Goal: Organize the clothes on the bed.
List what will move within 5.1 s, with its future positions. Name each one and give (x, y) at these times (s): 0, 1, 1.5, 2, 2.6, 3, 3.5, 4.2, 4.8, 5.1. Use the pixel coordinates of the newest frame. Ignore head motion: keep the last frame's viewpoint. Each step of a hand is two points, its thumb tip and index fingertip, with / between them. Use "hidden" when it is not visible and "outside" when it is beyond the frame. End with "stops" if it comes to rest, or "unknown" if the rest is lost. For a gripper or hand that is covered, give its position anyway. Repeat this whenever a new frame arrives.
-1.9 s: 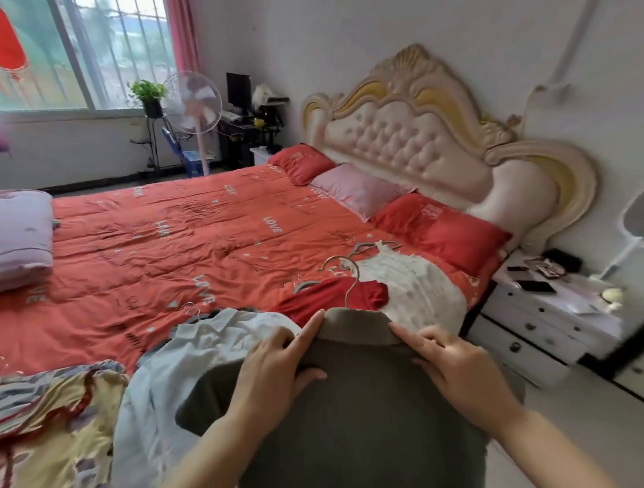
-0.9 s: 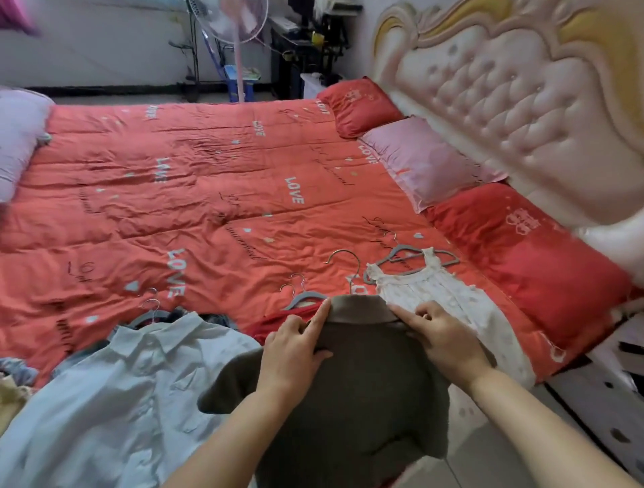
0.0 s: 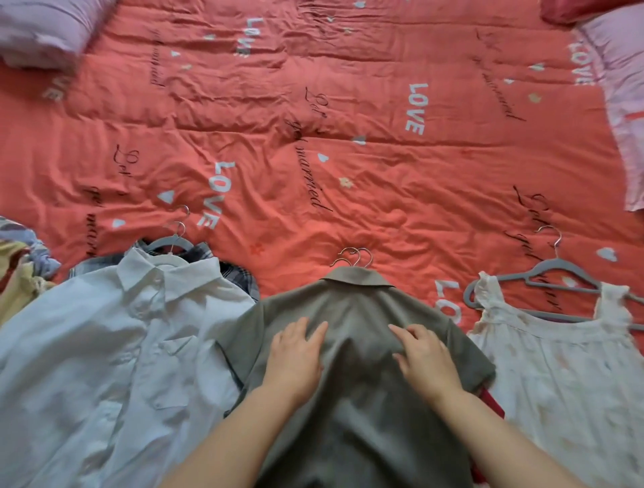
olive green collared shirt: (357, 387) (303, 487) stops
yellow top with red trim: (18, 282) (18, 282) (18, 282) (18, 282) (18, 282) outside outside outside hidden hidden
left hand: (322, 352)/(326, 310) outside outside outside outside outside outside outside unknown
right hand: (396, 378)/(392, 339) outside/(78, 472) outside outside outside outside outside unknown

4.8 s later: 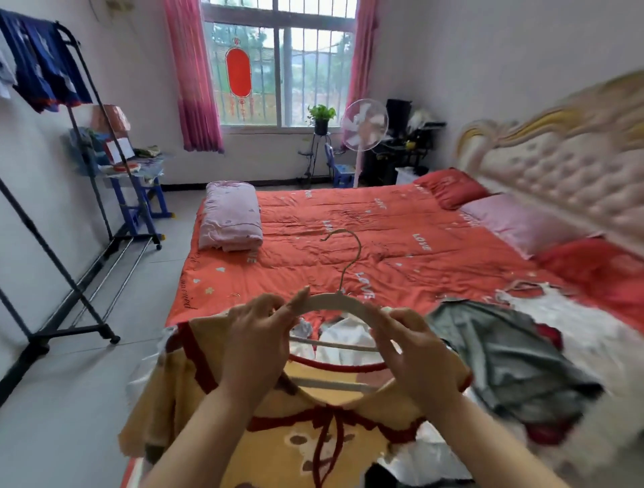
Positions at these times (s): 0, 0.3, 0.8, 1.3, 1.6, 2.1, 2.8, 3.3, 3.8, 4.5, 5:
yellow top with red trim: (322, 443) (508, 487) outside outside outside outside outside (588, 272) (566, 302) (596, 285) (596, 285)
left hand: (290, 320)/(305, 280) (455, 336)/(482, 302) outside outside outside outside (606, 228)/(608, 215) (540, 244)/(536, 235) (522, 275)/(514, 268) (562, 272)/(553, 276) (590, 325)/(566, 314)
right hand: (375, 330)/(368, 291) (581, 365)/(595, 321) outside outside outside outside outside/(635, 208) (562, 241)/(553, 235) (538, 279)/(529, 276) (561, 278)/(551, 271) (582, 315)/(564, 310)

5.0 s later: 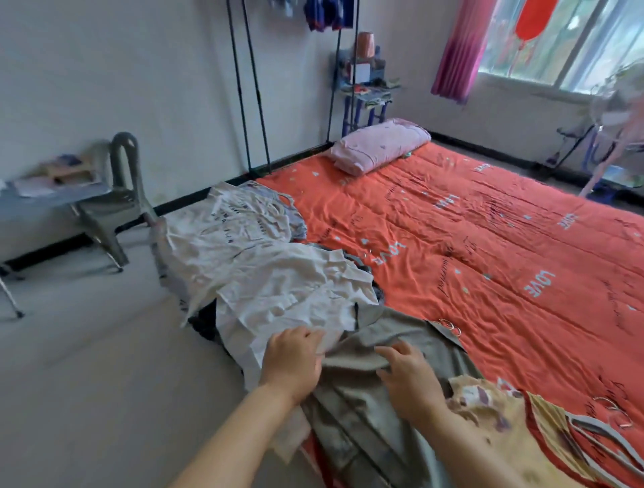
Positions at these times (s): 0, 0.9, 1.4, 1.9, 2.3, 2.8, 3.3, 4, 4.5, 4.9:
white shirt with black lettering: (226, 231) (226, 231) (226, 231) (226, 231) (226, 231) (240, 244) (238, 221) (169, 170) (146, 183) (182, 227)
left hand: (325, 345)/(327, 318) (143, 228)/(148, 217) (143, 181)/(152, 175) (185, 166)/(194, 164) (233, 181)/(241, 179) (253, 198)/(260, 198) (248, 182)/(257, 176) (184, 129)/(193, 121) (162, 137)/(175, 127) (207, 178)/(220, 164)
right hand: (382, 371)/(373, 346) (195, 241)/(193, 230) (183, 204)/(187, 196) (217, 194)/(223, 190) (258, 201)/(261, 200) (279, 211)/(284, 209) (265, 183)/(266, 178) (183, 130)/(187, 117) (163, 139)/(170, 126) (211, 179)/(224, 168)

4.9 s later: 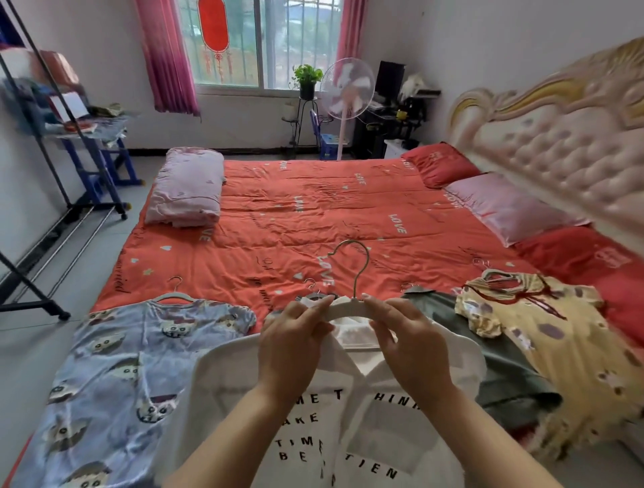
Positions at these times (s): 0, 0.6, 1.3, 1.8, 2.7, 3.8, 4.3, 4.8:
white shirt with black lettering: (337, 423) (360, 347) (335, 318) (328, 355) (325, 362) stops
left hand: (329, 328)/(332, 296) (346, 287)/(346, 268) (319, 278)/(317, 267) (316, 324)/(304, 308) (293, 286)/(287, 278) (161, 306)/(164, 294) (268, 308)/(272, 289) (474, 358)/(471, 338)
right hand: (374, 318)/(364, 294) (376, 278)/(368, 264) (340, 281)/(331, 267) (330, 314)/(327, 303) (320, 299)/(315, 284) (207, 312)/(212, 297) (303, 314)/(309, 297) (531, 357)/(534, 338)

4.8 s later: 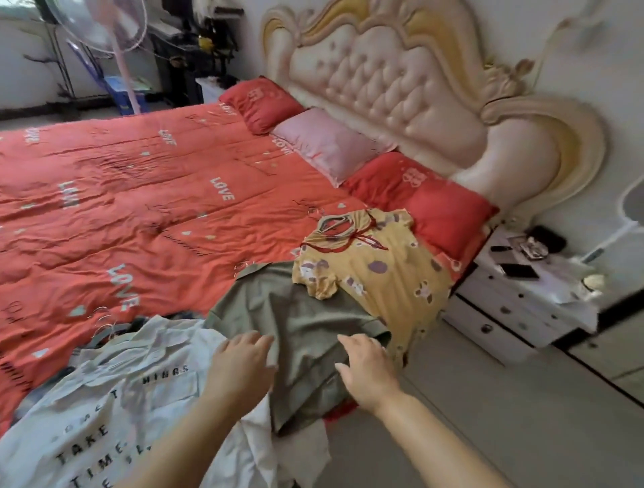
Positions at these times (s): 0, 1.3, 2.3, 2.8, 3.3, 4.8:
yellow top with red trim: (377, 267) (377, 267) (371, 220) (480, 205) outside hidden
white sleeveless dress: hidden hidden (359, 200) (454, 197) (614, 254) hidden
left hand: (273, 388)/(269, 358) (340, 215)/(334, 212) (344, 204)/(331, 196) (421, 177)/(406, 154) (589, 234)/(587, 186) unknown
right hand: (333, 356)/(336, 326) (354, 208)/(348, 204) (354, 182)/(349, 176) (451, 153)/(445, 144) (613, 183)/(596, 162) unknown

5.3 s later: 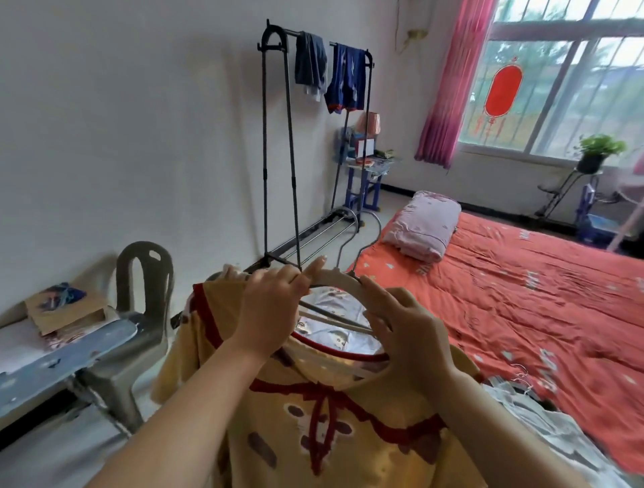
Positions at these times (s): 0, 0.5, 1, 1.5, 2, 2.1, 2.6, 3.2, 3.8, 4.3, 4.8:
yellow top with red trim: (322, 428) (324, 306) (358, 303) (364, 326) (356, 361) (354, 361) (359, 364) stops
white sleeveless dress: (327, 370) (343, 285) (370, 286) (375, 304) (372, 330) (373, 330) hidden hidden hidden hidden hidden
left hand: (288, 296)/(316, 252) (331, 243)/(352, 218) (354, 256)/(372, 237) (363, 280)/(378, 271) (365, 315)/(371, 304) (369, 317)/(372, 308) (384, 303)/(392, 296) (419, 346)/(430, 334) outside outside outside
right hand: (367, 315)/(363, 275) (378, 255)/(377, 230) (388, 273)/(391, 244) (392, 298)/(394, 276) (387, 334)/(386, 322) (389, 343)/(389, 329) (403, 331)/(405, 323) (465, 365)/(475, 353) outside outside outside

